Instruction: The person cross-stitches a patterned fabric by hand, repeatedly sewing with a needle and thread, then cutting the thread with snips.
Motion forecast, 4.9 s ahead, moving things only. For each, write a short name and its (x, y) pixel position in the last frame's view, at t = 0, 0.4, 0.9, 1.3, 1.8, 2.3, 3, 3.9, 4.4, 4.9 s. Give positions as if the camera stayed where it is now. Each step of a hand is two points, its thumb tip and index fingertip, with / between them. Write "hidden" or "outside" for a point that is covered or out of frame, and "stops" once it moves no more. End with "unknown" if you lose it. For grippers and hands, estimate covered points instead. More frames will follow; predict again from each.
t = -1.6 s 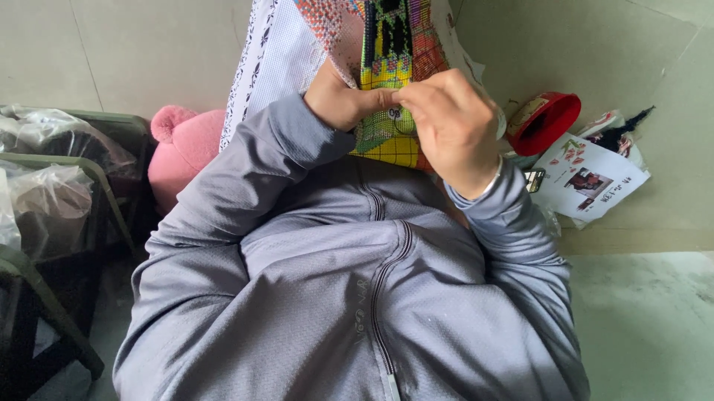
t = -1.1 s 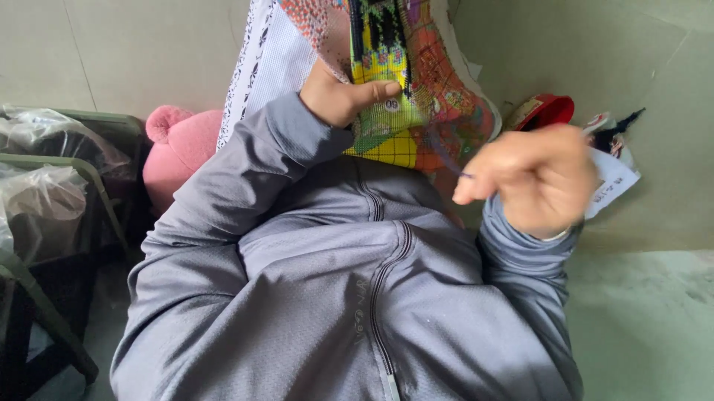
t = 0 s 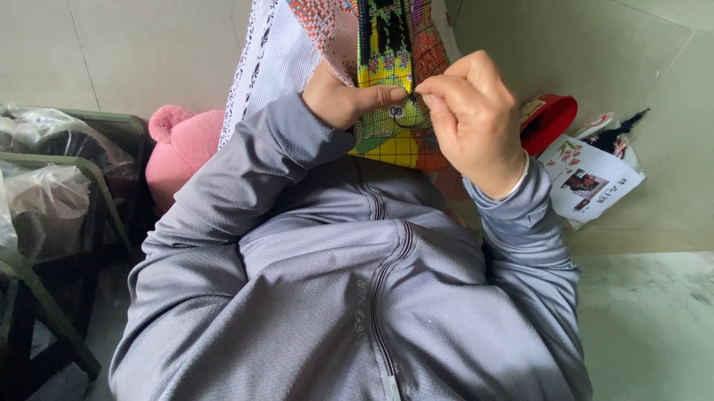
needle with dark thread: (414, 92) (414, 92) (412, 93) (396, 96) (471, 191) (418, 100) (410, 98) (414, 99) (414, 100) (428, 105)
right hand: (432, 92)/(426, 91) (432, 88)/(422, 92) (429, 89)/(420, 90) (408, 92)/(398, 88) (479, 246)/(488, 240) (434, 104)/(425, 94) (425, 98)/(419, 94) (425, 97)/(424, 95) (421, 103)/(422, 106) (443, 106)/(437, 101)

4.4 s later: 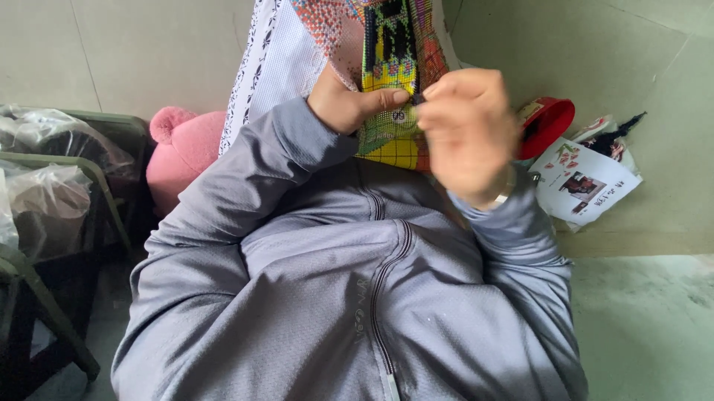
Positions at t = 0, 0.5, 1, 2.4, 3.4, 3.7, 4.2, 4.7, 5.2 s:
needle with dark thread: (417, 102) (431, 108) (417, 96) (399, 102) (419, 97) (418, 97) (418, 97) (419, 101) (402, 101)
right hand: (424, 106)/(425, 108) (446, 109)/(439, 104) (442, 108)/(425, 93) (417, 102)/(407, 97) (441, 108)/(429, 93) (446, 109)/(428, 96) (441, 97)/(428, 97) (438, 98)/(430, 99) (417, 104)/(408, 94)

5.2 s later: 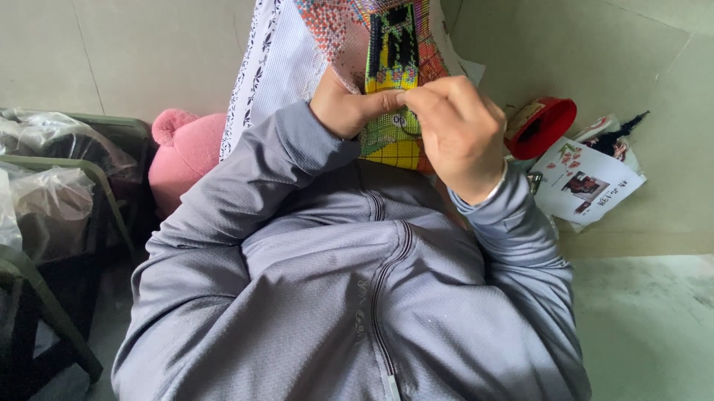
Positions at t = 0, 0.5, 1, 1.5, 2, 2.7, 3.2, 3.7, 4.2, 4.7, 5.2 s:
needle with dark thread: (400, 99) (450, 178) (420, 94) (416, 95) (418, 96) (418, 98) (416, 96) (429, 117) (430, 105) (416, 91) (417, 93)
right hand: (416, 101)/(407, 92) (473, 165)/(470, 175) (441, 100)/(429, 91) (440, 107)/(427, 95) (439, 94)/(427, 94) (439, 96)/(427, 98) (430, 95)/(425, 95) (465, 96)/(483, 99) (448, 106)/(440, 100) (438, 102)/(424, 89) (437, 93)/(425, 93)

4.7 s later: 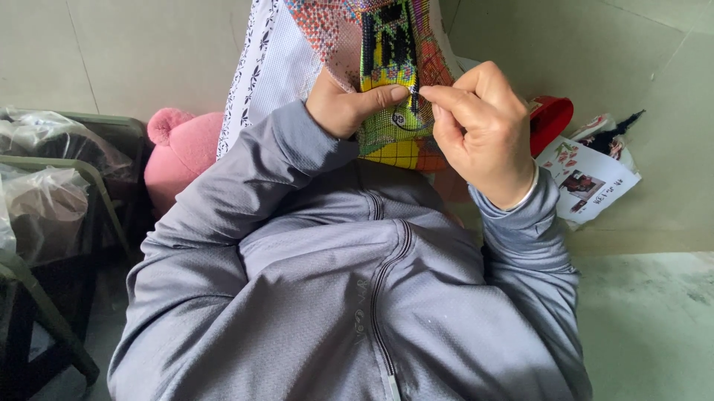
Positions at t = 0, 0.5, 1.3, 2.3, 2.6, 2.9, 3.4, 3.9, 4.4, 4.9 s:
needle with dark thread: (417, 91) (418, 94) (417, 95) (398, 99) (489, 152) (443, 208) (424, 138) (418, 96) (424, 99) (414, 89)
right hand: (439, 102)/(425, 90) (438, 94)/(427, 93) (442, 95)/(427, 91) (413, 97)/(403, 92) (573, 128)/(593, 144) (451, 193)/(462, 196) (442, 131)/(433, 130) (437, 107)/(425, 93) (440, 110)/(432, 97) (431, 101)/(423, 88)

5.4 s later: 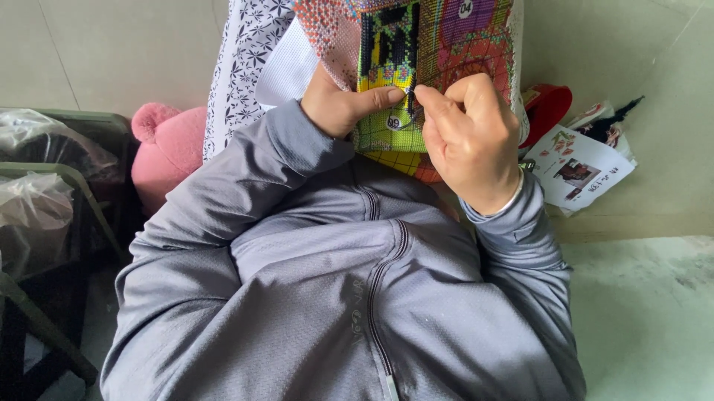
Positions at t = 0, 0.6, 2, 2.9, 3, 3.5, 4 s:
needle with dark thread: (413, 90) (414, 95) (424, 110) (416, 91) stops
right hand: (442, 109)/(421, 89) (434, 93)/(422, 93) (430, 109)/(432, 106) (434, 93)/(426, 87) (434, 91)/(425, 87) (435, 90)/(425, 91) (429, 92)/(424, 89)

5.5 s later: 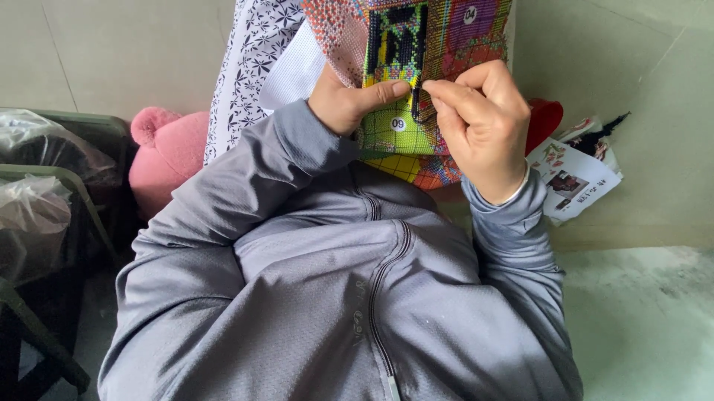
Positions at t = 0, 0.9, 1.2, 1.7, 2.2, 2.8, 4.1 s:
needle with dark thread: (421, 87) (421, 89) (421, 90) (420, 92) (408, 90) (423, 185) (423, 88)
right hand: (436, 94)/(429, 82) (438, 87)/(429, 88) (437, 89)/(429, 90) (435, 88)/(429, 85) (422, 89)/(411, 82) (438, 185)/(448, 179) (436, 84)/(430, 85)

